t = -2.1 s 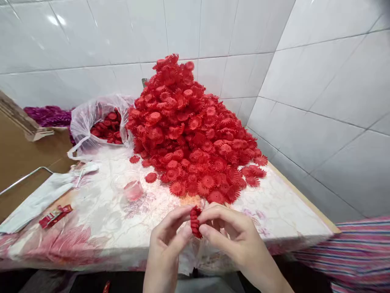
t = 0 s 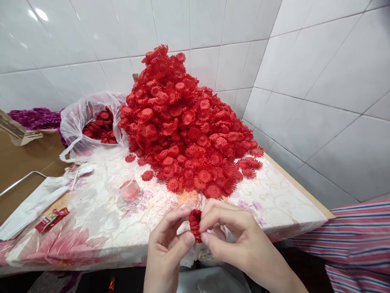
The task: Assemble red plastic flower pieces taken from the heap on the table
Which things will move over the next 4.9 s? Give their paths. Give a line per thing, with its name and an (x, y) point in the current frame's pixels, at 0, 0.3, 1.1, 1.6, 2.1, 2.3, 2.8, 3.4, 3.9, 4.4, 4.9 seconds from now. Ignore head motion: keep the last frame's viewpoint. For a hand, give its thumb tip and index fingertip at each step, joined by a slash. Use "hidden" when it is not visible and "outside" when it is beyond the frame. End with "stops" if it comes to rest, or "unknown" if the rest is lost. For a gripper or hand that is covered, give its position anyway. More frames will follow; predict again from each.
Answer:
stack of red plastic flower pieces: (195, 225) (194, 217) (198, 216) (198, 215) (200, 215) (197, 218) (180, 195) (198, 210) (201, 215) (201, 216) (202, 218)
left hand: (196, 227)/(189, 212) (198, 224)/(190, 226) (190, 224)/(195, 230) (198, 220)/(197, 214) (198, 221)/(198, 205) (189, 218)/(196, 212) (172, 199)/(177, 194) (199, 214)/(196, 211) (201, 216)/(197, 215) (200, 217)/(196, 217) (202, 218)/(201, 216)
right hand: (201, 234)/(200, 245) (200, 228)/(200, 239) (203, 222)/(205, 233) (205, 223)/(207, 234) (202, 220)/(208, 230) (209, 223)/(215, 235) (217, 172)/(213, 166) (200, 216)/(198, 216) (200, 220)/(202, 223) (202, 220)/(204, 224) (202, 220)/(201, 226)

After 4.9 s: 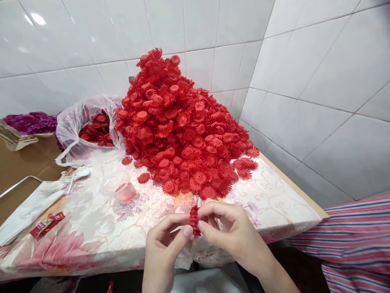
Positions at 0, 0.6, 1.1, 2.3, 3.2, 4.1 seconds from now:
stack of red plastic flower pieces: (194, 221) (193, 221) (189, 211) (185, 215) (185, 228) (186, 231)
left hand: (194, 221)/(194, 218) (193, 222)/(189, 221) (182, 216)/(188, 222) (183, 217)/(180, 220) (181, 221)/(179, 234) (183, 223)/(180, 238)
right hand: (195, 223)/(193, 228) (193, 224)/(192, 234) (202, 207)/(206, 217) (186, 219)/(186, 221) (185, 236)/(189, 236) (186, 237)/(187, 241)

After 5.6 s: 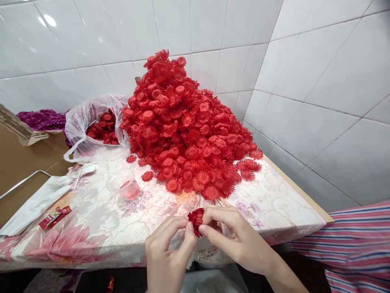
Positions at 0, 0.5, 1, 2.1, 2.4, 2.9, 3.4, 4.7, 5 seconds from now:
stack of red plastic flower pieces: (196, 221) (188, 201) (174, 196) (199, 206) (200, 212) (200, 214) (203, 213) (193, 199) (203, 203)
red plastic flower piece: hidden (203, 199) (230, 168) hidden hidden hidden hidden hidden hidden
left hand: (190, 223)/(196, 234) (178, 205)/(183, 213) (169, 202)/(170, 204) (198, 212)/(200, 215) (199, 215)/(200, 221) (196, 215)/(198, 220) (202, 218)/(203, 218) (191, 202)/(190, 207) (204, 208)/(204, 209)
right hand: (198, 226)/(211, 241) (207, 200)/(215, 213) (231, 172)/(229, 181) (201, 216)/(200, 217) (201, 215)/(202, 220) (203, 219)/(199, 222) (208, 212)/(207, 213) (226, 161)/(221, 151) (212, 207)/(207, 203)

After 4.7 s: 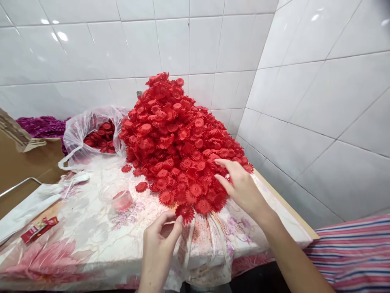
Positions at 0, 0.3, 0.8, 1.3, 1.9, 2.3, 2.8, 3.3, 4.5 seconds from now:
stack of red plastic flower pieces: (185, 212) (195, 217) (198, 232) (200, 234) (203, 239) (155, 212) (190, 212) (192, 226) (179, 213)
left hand: (183, 216)/(182, 220) (195, 222)/(195, 223) (205, 243)/(198, 240) (211, 247)/(203, 246) (201, 239)/(206, 247) (158, 219)/(158, 224) (187, 216)/(189, 219) (189, 229)/(188, 233) (171, 213)/(172, 216)
right hand: (218, 176)/(214, 165) (203, 221)/(198, 217) (200, 240)/(203, 225) (201, 246)/(205, 228) (207, 235)/(207, 234) (229, 199)/(228, 193) (199, 215)/(195, 218) (191, 235)/(193, 232) (226, 210)/(227, 201)

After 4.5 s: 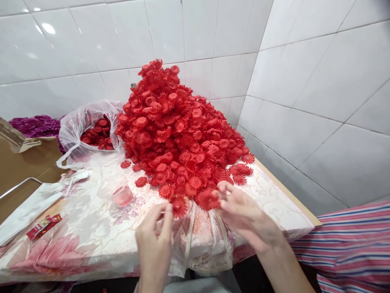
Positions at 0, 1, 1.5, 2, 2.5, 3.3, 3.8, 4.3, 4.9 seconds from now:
stack of red plastic flower pieces: (179, 207) (190, 219) (192, 219) (186, 212) (180, 205) (200, 219) (200, 221) stops
left hand: (169, 207)/(172, 210) (190, 220)/(193, 219) (191, 223)/(193, 220) (180, 213)/(183, 215) (175, 207)/(177, 208) (202, 224)/(199, 216) (204, 228)/(202, 227) (209, 231)/(206, 231) (199, 224)/(205, 224)
right hand: (224, 202)/(226, 193) (190, 226)/(193, 211) (194, 223)/(197, 215) (211, 221)/(214, 211) (212, 188)/(211, 183) (200, 224)/(207, 213) (201, 226)/(204, 217) (205, 229)/(207, 220) (202, 230)/(203, 216)

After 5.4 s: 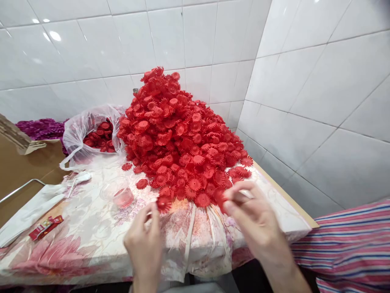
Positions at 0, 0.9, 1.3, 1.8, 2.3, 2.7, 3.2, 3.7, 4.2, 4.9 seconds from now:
stack of red plastic flower pieces: (163, 204) (188, 211) (189, 217) (190, 221) (193, 222) (177, 204) (184, 203) (196, 222) (197, 228) (198, 225)
left hand: (158, 208)/(162, 208) (188, 222)/(187, 212) (187, 225)/(188, 217) (194, 234)/(188, 225) (189, 223)/(194, 225) (159, 208)/(163, 207) (177, 206)/(180, 207) (196, 226)/(191, 223) (196, 228)/(193, 228) (192, 223)/(195, 223)
right hand: (227, 198)/(231, 194) (189, 221)/(194, 213) (190, 227)/(195, 216) (192, 228)/(195, 220) (197, 224)/(194, 218) (215, 213)/(213, 204) (196, 197)/(196, 196) (195, 225)/(201, 215) (198, 231)/(203, 221) (202, 225)/(206, 223)

